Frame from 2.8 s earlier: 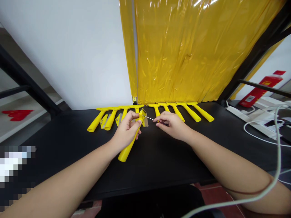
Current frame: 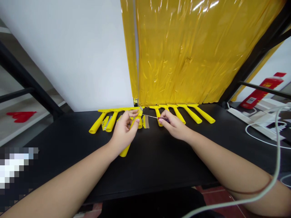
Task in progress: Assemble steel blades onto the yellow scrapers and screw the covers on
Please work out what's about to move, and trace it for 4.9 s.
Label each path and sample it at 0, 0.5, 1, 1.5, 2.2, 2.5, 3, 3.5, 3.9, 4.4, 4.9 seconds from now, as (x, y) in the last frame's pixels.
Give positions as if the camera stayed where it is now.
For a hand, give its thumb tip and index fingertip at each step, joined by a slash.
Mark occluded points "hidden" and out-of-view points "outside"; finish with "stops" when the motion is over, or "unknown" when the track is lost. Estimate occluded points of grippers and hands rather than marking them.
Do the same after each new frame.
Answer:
yellow scraper: (130, 134) (132, 130) (131, 133) (129, 134) (133, 130) (134, 131) (143, 127) (145, 115) (149, 115) (150, 117) (149, 110)
red-handled screwdriver: (157, 118) (158, 119) (158, 119) (154, 129) (146, 149) (142, 149) stops
left hand: (140, 120)/(137, 118) (140, 122)/(139, 118) (140, 121)/(138, 118) (137, 118)/(132, 114) (137, 117)/(132, 115) (138, 117)/(126, 112) (145, 123)/(138, 116) (147, 113)/(145, 109) (152, 114)/(149, 110) (149, 113)/(150, 112) (153, 127)/(154, 121)
right hand: (159, 120)/(161, 122) (159, 122)/(159, 122) (160, 119)/(161, 123) (155, 128)/(158, 131) (147, 152)/(148, 150) (145, 154)/(137, 139) (144, 154)/(135, 141) (161, 124)/(156, 123) (162, 125)/(158, 125) (162, 126)/(158, 124) (161, 128)/(157, 123)

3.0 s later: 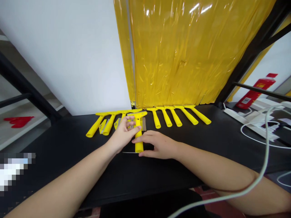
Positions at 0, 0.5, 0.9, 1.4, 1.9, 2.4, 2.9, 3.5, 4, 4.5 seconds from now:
yellow scraper: (139, 130) (141, 119) (146, 119) (147, 121) (145, 117) stops
yellow scraper: (136, 123) (136, 123) (136, 123) (136, 123) (136, 123) (136, 119) (135, 115) (133, 114) (130, 107) (152, 116)
left hand: (142, 126)/(135, 119) (144, 116)/(142, 112) (149, 116)/(147, 113) (146, 116)/(147, 114) (150, 130)/(151, 123) (145, 121)/(146, 117) (141, 122)/(140, 122) (136, 122)/(135, 119) (132, 114)/(134, 112) (154, 125)/(154, 122)
right hand: (139, 157)/(131, 144) (158, 127)/(153, 125) (159, 127)/(155, 127) (159, 128)/(155, 127) (158, 130)/(154, 126) (158, 131)/(154, 126) (158, 132)/(154, 125) (158, 131)/(154, 125) (157, 130)/(154, 123) (155, 123)/(152, 120)

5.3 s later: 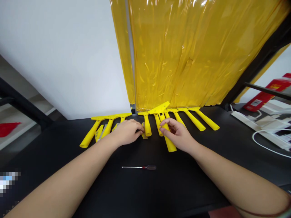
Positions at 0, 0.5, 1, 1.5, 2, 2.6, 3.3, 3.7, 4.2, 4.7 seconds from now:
red-handled screwdriver: (141, 168) (141, 168) (141, 168) (141, 168) (141, 168) (141, 168) (141, 168) (146, 170) (170, 146) (169, 142)
yellow scraper: (165, 127) (166, 126) (167, 123) (162, 125) (143, 139) (116, 149) (118, 154) (118, 155) (119, 153) (125, 153)
yellow scraper cover: (143, 130) (135, 142) (136, 149) (137, 159) (137, 159) (137, 156) (162, 153) (165, 169) stops
steel blade: (145, 135) (138, 140) (141, 148) (143, 158) (143, 158) (150, 151) (158, 144) (162, 149) stops
left hand: (141, 131)/(145, 133) (136, 138)/(138, 142) unknown
right hand: (160, 129)/(161, 128) (161, 129)/(161, 127) (162, 127)/(163, 125) (160, 134)/(164, 126) (143, 151)/(143, 140) (142, 165)/(137, 168) (165, 157)/(165, 160) (153, 176)/(148, 172) (179, 151)/(176, 151) (171, 146)/(173, 147)

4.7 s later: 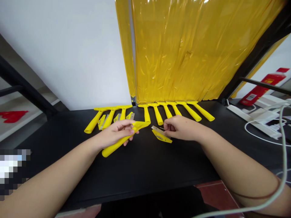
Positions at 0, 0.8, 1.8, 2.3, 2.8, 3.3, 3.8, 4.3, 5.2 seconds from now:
yellow scraper: (125, 137) (129, 139) (130, 139) (130, 139) (129, 140) (133, 140) (134, 139) (134, 138) (130, 136)
steel blade: (159, 130) (156, 133) (158, 129) (148, 135) (153, 130) (154, 137) (153, 136) (154, 135) (146, 133)
left hand: (135, 131)/(138, 130) (137, 141)/(145, 138) (137, 141)/(145, 138) (137, 141)/(141, 141) (137, 141)/(143, 139) (140, 142)/(149, 134) (140, 142)/(153, 139) (140, 144)/(155, 139) (136, 139)/(146, 136)
right hand: (167, 133)/(169, 133) (164, 138)/(165, 139) (159, 135)/(159, 130) (154, 135)/(150, 132) (156, 128)/(157, 121) (150, 133)/(154, 124) (150, 130)/(153, 125) (149, 129)/(154, 125) (170, 146)/(163, 142)

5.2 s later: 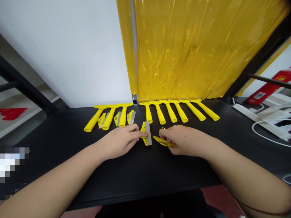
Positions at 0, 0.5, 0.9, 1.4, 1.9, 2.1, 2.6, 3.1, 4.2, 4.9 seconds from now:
yellow scraper: (130, 136) (131, 136) (132, 138) (134, 141) stops
yellow scraper cover: (164, 142) (165, 142) (162, 134) (152, 138) (152, 140) (152, 140) (151, 140) (151, 137) (150, 136) (151, 140)
steel blade: (149, 133) (149, 134) (150, 135) (153, 147) (156, 144) (156, 144) (156, 140) (156, 136) (154, 136) (156, 141)
left hand: (137, 138)/(148, 136) (137, 139)/(148, 136) (138, 140)/(148, 133) (141, 143)/(150, 135) (142, 144)/(152, 141) (142, 144)/(152, 141) (142, 143)/(150, 142) (142, 141)/(150, 139) (141, 140)/(150, 138) (143, 143)/(151, 140)
right hand: (173, 147)/(166, 143) (175, 142)/(168, 141) (165, 133)/(158, 126) (151, 131)/(154, 127) (148, 133)/(152, 131) (150, 132)/(153, 131) (155, 128)/(159, 125) (150, 135)/(154, 130) (164, 137)/(165, 138) (155, 132)/(155, 133)

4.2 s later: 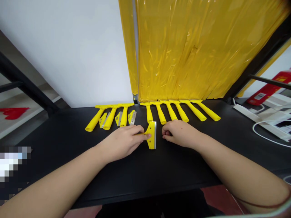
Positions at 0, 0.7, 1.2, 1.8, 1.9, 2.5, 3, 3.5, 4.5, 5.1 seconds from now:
steel blade: (155, 136) (157, 141) (158, 141) (157, 142) (158, 142) (157, 137) (156, 136) (156, 136) (155, 128) (157, 131)
right hand: (165, 137)/(165, 138) (155, 132)/(156, 132) (152, 132)/(157, 126) (152, 132)/(153, 133) (153, 132)/(154, 132) (161, 129)/(164, 129) (169, 140)/(169, 142) (168, 142)/(167, 144) (152, 138)/(161, 132) (150, 134)/(154, 129)

